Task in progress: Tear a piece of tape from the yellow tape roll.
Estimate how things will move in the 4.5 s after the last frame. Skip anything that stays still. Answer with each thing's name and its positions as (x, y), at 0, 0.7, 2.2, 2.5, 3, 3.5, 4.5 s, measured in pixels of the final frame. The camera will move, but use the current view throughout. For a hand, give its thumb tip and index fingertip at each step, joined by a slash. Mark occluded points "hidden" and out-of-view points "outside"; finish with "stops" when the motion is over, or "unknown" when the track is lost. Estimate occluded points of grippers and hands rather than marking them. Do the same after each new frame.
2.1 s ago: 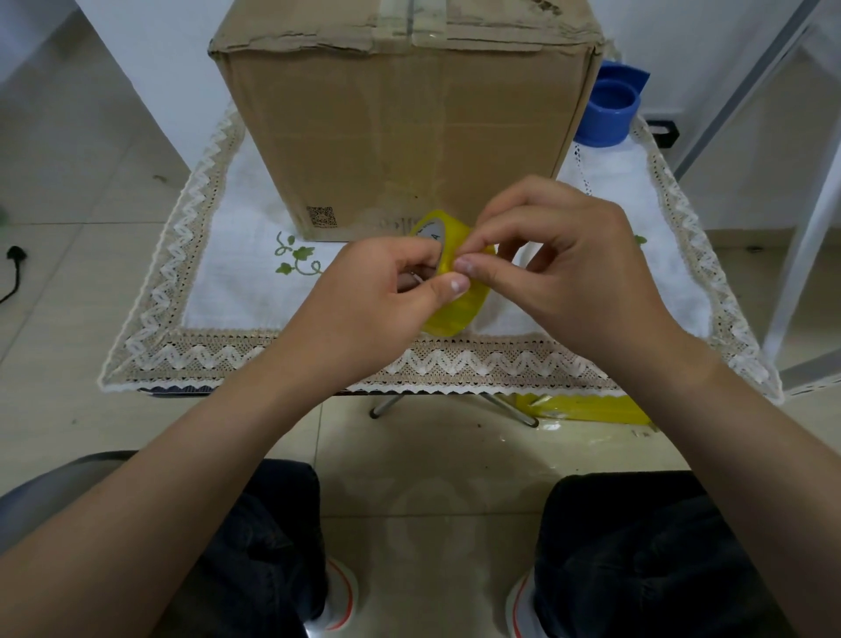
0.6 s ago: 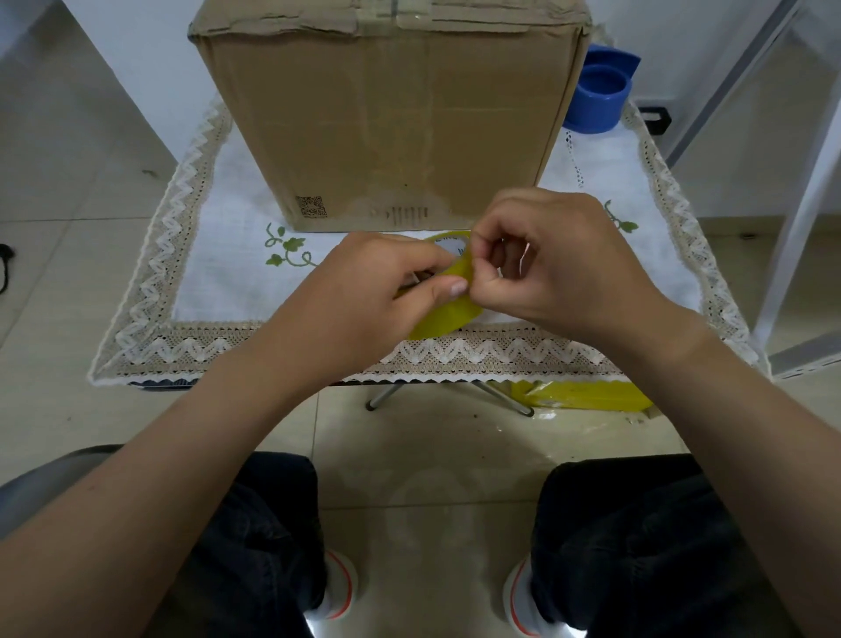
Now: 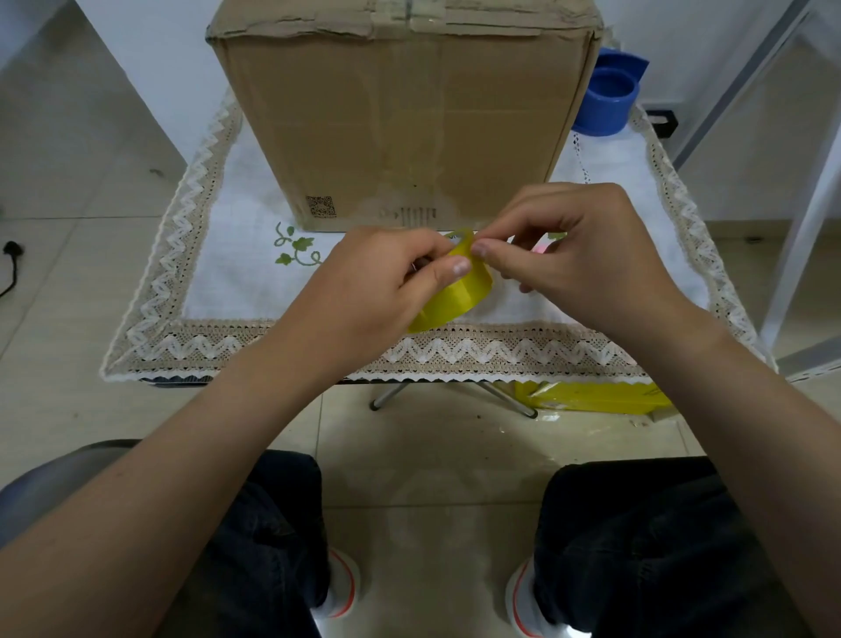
yellow tape roll: (447, 283) (434, 269) (441, 254) (439, 256) (431, 261) (432, 289) (453, 270)
left hand: (460, 258)/(457, 277) (452, 238)/(453, 255) (464, 231)/(451, 247) (466, 231)/(439, 255) (467, 221)/(421, 200) (462, 216)/(476, 220) (475, 208)/(475, 204)
right hand: (477, 244)/(474, 248) (483, 237)/(489, 243) (494, 212)/(491, 221) (497, 203)/(490, 212) (493, 199)/(486, 205) (472, 212)/(494, 130) (481, 171)/(491, 181)

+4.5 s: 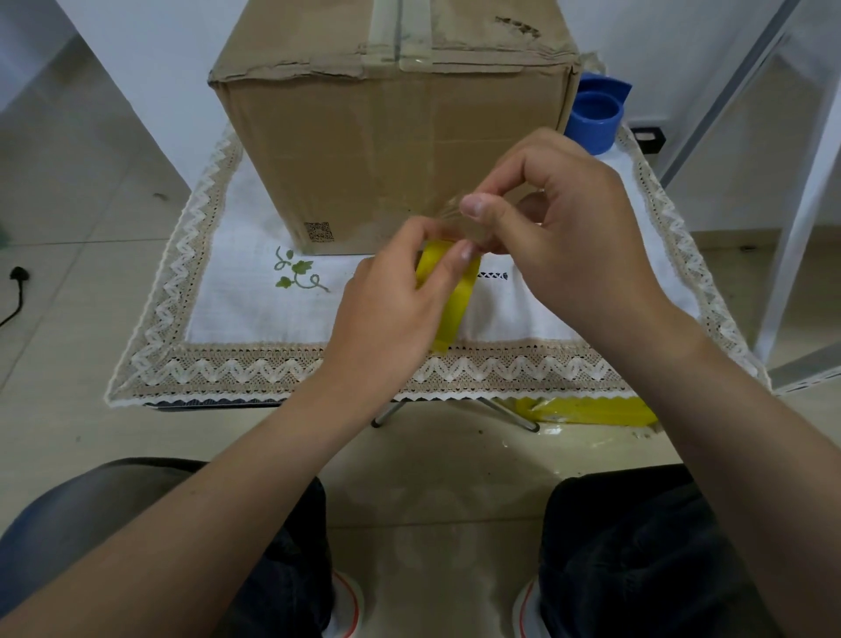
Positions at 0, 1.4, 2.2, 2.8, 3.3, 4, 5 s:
yellow tape roll: (445, 292) (443, 299) (427, 298) stops
left hand: (465, 233)/(465, 229) (457, 229)/(460, 224) (426, 212)/(431, 223) (435, 222)/(433, 216) (425, 224)/(431, 208) (429, 217)/(432, 203) (430, 224)/(435, 218)
right hand: (469, 199)/(479, 208) (460, 212)/(471, 219) (451, 220)/(461, 209) (441, 227)/(442, 212) (436, 232)/(433, 224) (433, 236)/(437, 241) (444, 233)/(444, 233)

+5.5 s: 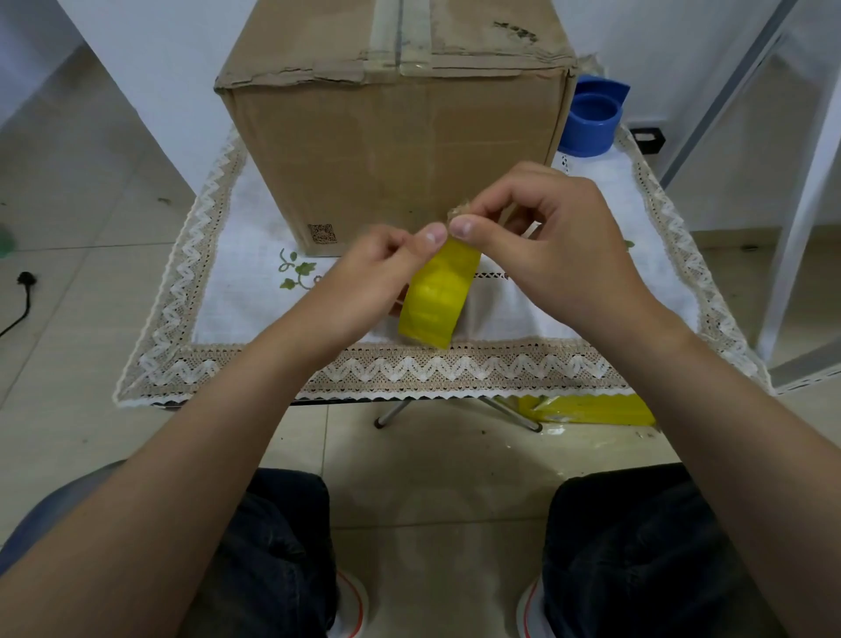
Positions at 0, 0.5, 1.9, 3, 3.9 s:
yellow tape roll: (438, 292) (460, 268) (636, 205) (660, 219) (650, 200)
small pink oval cutter: hidden (540, 281) (540, 281) (551, 241) (556, 243)
left hand: (438, 231)/(432, 257) (464, 273)/(465, 268) (523, 236)/(523, 263) (508, 253)/(512, 275) (496, 264)/(509, 277)
right hand: (454, 224)/(464, 229) (469, 203)/(475, 200) (615, 213)/(635, 224) (549, 219)/(564, 213) (633, 235)/(610, 182)

